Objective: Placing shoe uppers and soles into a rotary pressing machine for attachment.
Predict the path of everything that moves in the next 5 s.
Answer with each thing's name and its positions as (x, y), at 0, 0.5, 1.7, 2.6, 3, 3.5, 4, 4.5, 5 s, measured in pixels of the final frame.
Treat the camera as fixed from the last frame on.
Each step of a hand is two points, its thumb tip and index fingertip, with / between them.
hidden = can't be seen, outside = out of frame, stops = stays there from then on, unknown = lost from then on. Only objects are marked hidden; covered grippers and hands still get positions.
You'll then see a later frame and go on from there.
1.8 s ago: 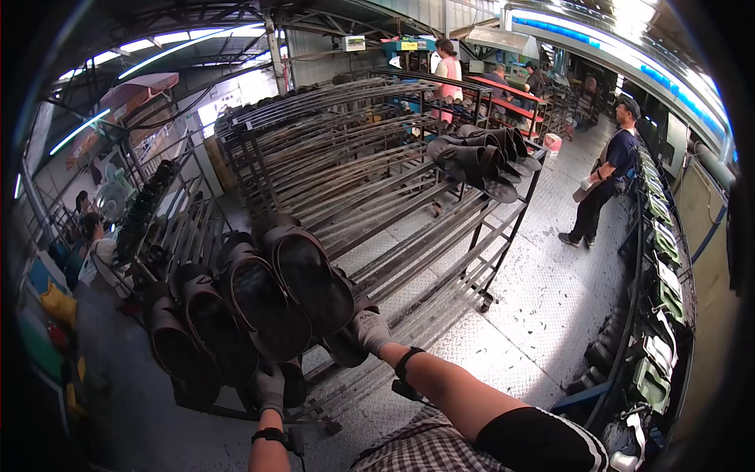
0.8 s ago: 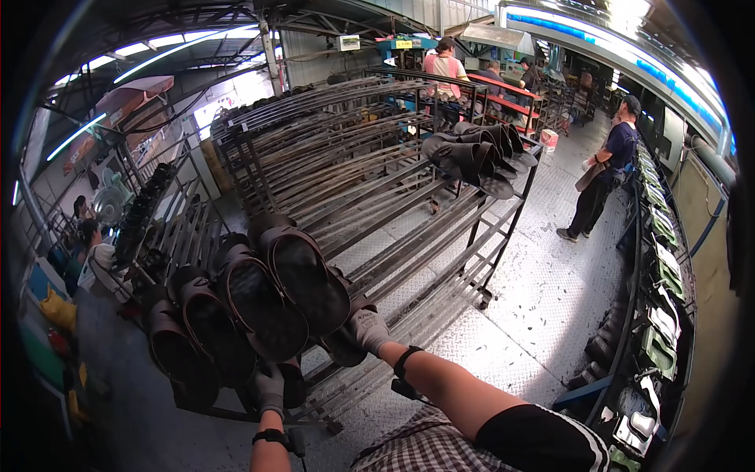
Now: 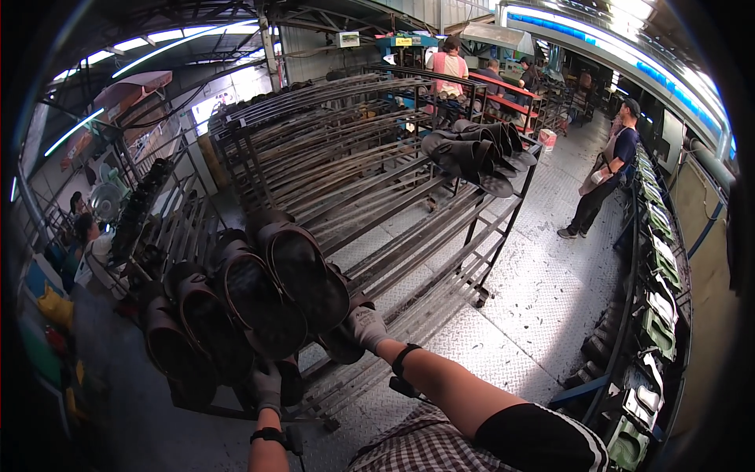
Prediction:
brown sandal upper with blue insole: (281, 380) (281, 381) (282, 385) (272, 379) (269, 380) (274, 385) (275, 388) (271, 390) (268, 393)
brown sandal upper with blue insole: hidden hidden hidden (244, 385) (243, 386) (246, 394) (245, 396) (242, 400) (241, 402)
brown sandal upper with blue insole: (346, 333) (346, 334) (345, 337) (340, 326) (338, 329) (339, 335) (335, 338) (332, 342) (329, 346)
brown sandal upper with blue insole: hidden hidden hidden (315, 339) (314, 343) (320, 352) (317, 356) (313, 358) (307, 358)
left hand: (268, 357)/(260, 357) (267, 358)/(263, 360) (270, 367)/(261, 366) (260, 374)/(247, 365) (257, 375)/(244, 365) (263, 377)/(249, 371) (263, 379)/(249, 373) (258, 383)/(243, 377) (258, 389)/(244, 380)
right hand: (348, 325)/(351, 322) (347, 326)/(350, 324) (350, 329)/(352, 327) (341, 337)/(341, 334) (338, 341)/(339, 338) (338, 343)/(340, 341) (337, 347)/(339, 345) (330, 350)/(336, 348) (328, 357)/(333, 354)

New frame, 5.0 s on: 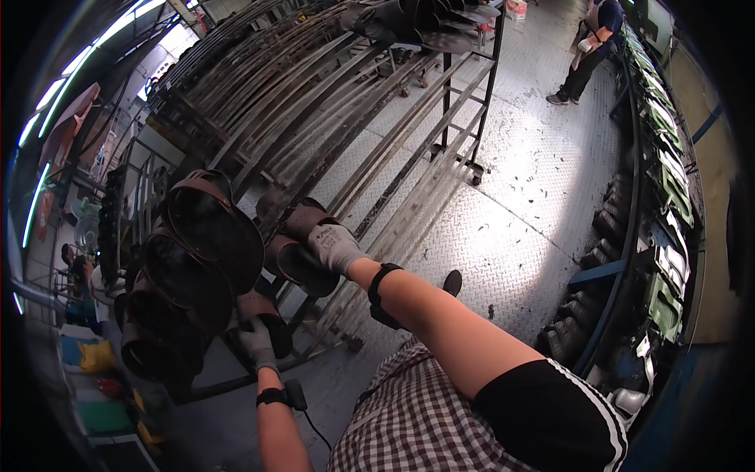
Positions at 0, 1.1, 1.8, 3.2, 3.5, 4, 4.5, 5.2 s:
brown sandal upper with blue insole: (263, 316) (285, 334) (318, 342) (261, 346) (229, 438) outside outside outside
brown sandal upper with blue insole: (238, 336) hidden hidden hidden (239, 436) outside outside outside
brown sandal upper with blue insole: (309, 238) (323, 277) hidden (322, 270) (244, 319) (257, 446) outside outside
brown sandal upper with blue insole: (289, 260) hidden hidden hidden (236, 276) (236, 419) outside outside
left hand: (250, 315)/(236, 311) (265, 321)/(260, 321) (302, 337)/(293, 336) (248, 346)/(255, 341) (214, 420)/(194, 416) outside outside outside
right hand: (311, 251)/(317, 248) (319, 257)/(324, 251) (319, 269)/(319, 257) (301, 295)/(291, 282) (262, 402)/(251, 396) (253, 426)/(246, 423) outside outside

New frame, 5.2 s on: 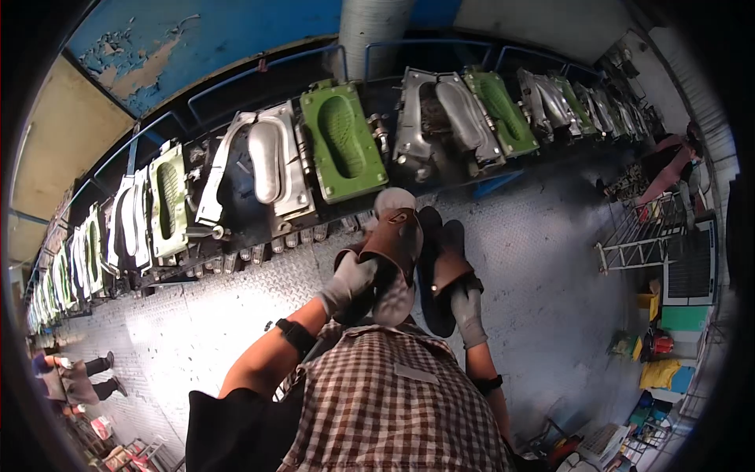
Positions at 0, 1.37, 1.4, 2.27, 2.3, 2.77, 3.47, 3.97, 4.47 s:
brown sandal upper with blue insole: (393, 250) (377, 106) (370, 111) (258, 130) (256, 133) (240, 155) (246, 179) (261, 155) (263, 127)
brown sandal upper with blue insole: (354, 277) (482, 100) (482, 100) (482, 100) (482, 100) (482, 100) (482, 100) (482, 100) (468, 97)
brown sandal upper with blue insole: (446, 269) (499, 95) stops
brown sandal upper with blue insole: (460, 262) hidden hidden hidden hidden hidden hidden hidden (515, 114)
left hand: (375, 265)/(375, 253) (386, 129)/(399, 139) (366, 136)/(383, 145) (253, 207)/(262, 202) (253, 210)/(270, 208) (245, 214)/(270, 206) (244, 162)/(247, 158) (263, 138)/(247, 135) (277, 150)/(263, 144)
right hand: (454, 279)/(451, 273) (414, 139)/(411, 130) (408, 139)/(405, 128) (256, 174)/(254, 166) (256, 177)/(255, 169) (255, 198)/(251, 199) (269, 191)/(277, 186) (285, 158)/(283, 135) (472, 124)/(492, 126)

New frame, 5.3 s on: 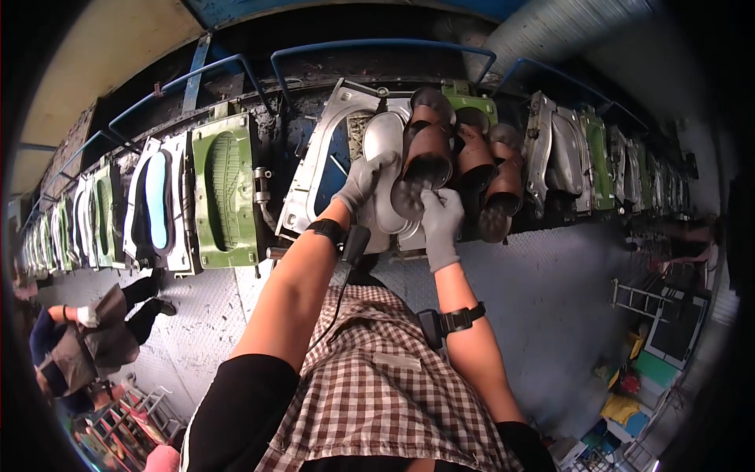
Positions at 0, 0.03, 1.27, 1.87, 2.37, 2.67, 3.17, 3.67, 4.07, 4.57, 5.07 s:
brown sandal upper with blue insole: (426, 151) (425, 152) (375, 177) (384, 173) (390, 163) (389, 158) (387, 164) stops
brown sandal upper with blue insole: (474, 156) (474, 156) (474, 156) (474, 156) (474, 156) (474, 156) (474, 156) (485, 162) (544, 158) (599, 164) (579, 141)
brown sandal upper with blue insole: (503, 183) (503, 183) (503, 183) (503, 183) (503, 183) (503, 183) (503, 183) (498, 181) (594, 171) (604, 168) (604, 168)
left hand: (389, 159)/(391, 156) (389, 162)/(389, 157) (360, 206)/(357, 187) (384, 153)/(366, 129) (372, 232)/(372, 192) (388, 221)/(389, 202) (371, 211)/(380, 209) (449, 193)/(429, 164) (515, 172)/(510, 158) (557, 143)/(546, 142) (547, 170)/(549, 172)
right hand: (424, 191)/(434, 192) (427, 192)/(432, 194) (380, 202)/(385, 189) (398, 174)/(406, 161) (417, 202)/(411, 170) (403, 222)/(390, 196) (396, 209)/(397, 209) (499, 204)/(512, 169) (605, 187)/(615, 168) (595, 188)/(590, 182) (568, 171)/(563, 159)

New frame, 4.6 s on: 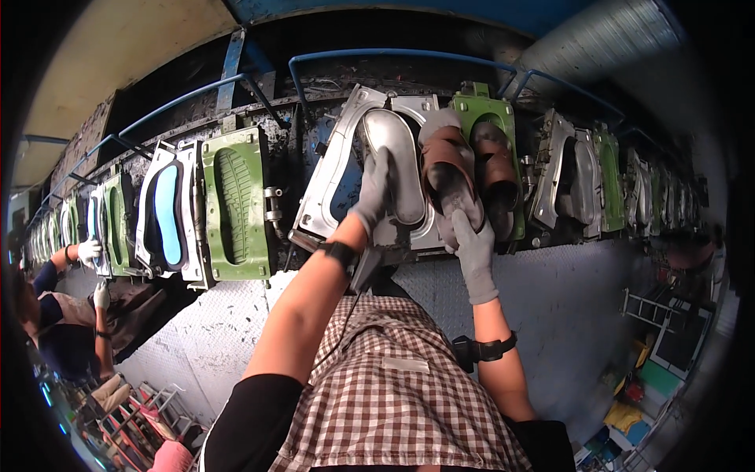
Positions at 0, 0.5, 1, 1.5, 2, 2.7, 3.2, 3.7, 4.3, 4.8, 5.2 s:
brown sandal upper with blue insole: (448, 175) (386, 145) (380, 187) (403, 189) (405, 164) (423, 162) stops
brown sandal upper with blue insole: (497, 175) (497, 175) (497, 175) (497, 175) (497, 175) (605, 198) (596, 151) (565, 190) (575, 197) (583, 180) (590, 180)
left hand: (382, 152)/(386, 152) (367, 192)/(383, 192) (351, 191)/(363, 186) (403, 162)/(386, 139) (413, 169)/(376, 147) (583, 191)/(566, 173) (572, 187)/(566, 184) (564, 246)/(562, 242) (575, 183)/(558, 166) (579, 169)/(558, 154) (571, 226)/(585, 206)
right hand: (456, 213)/(455, 203) (396, 191)/(392, 173) (384, 240)/(383, 226) (413, 203)/(425, 181) (458, 184)/(463, 158) (606, 219)/(606, 213) (592, 179)/(592, 168) (573, 232)/(570, 226) (575, 206)/(579, 192) (584, 183)/(585, 164) (586, 224)/(582, 203)

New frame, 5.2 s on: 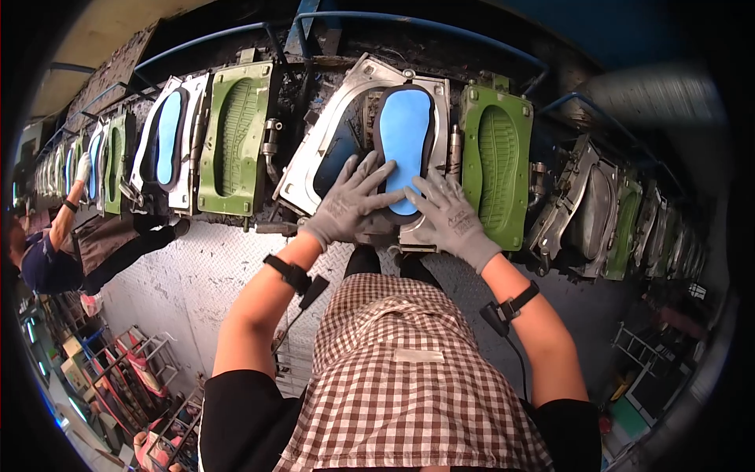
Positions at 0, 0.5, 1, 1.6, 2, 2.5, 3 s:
brown sandal upper with blue insole: (405, 149) (401, 148) (400, 161) (423, 173) hidden hidden hidden
left hand: (380, 218)/(405, 193) (386, 180)/(392, 185) (388, 194)/(396, 196) (446, 220)/(446, 209) (585, 318)/(586, 307) (552, 458)/(553, 459) outside
right hand: (421, 223)/(411, 188) (417, 180)/(417, 173) (408, 195)/(416, 195) (515, 277)/(513, 266) (543, 423)/(544, 420) outside outside

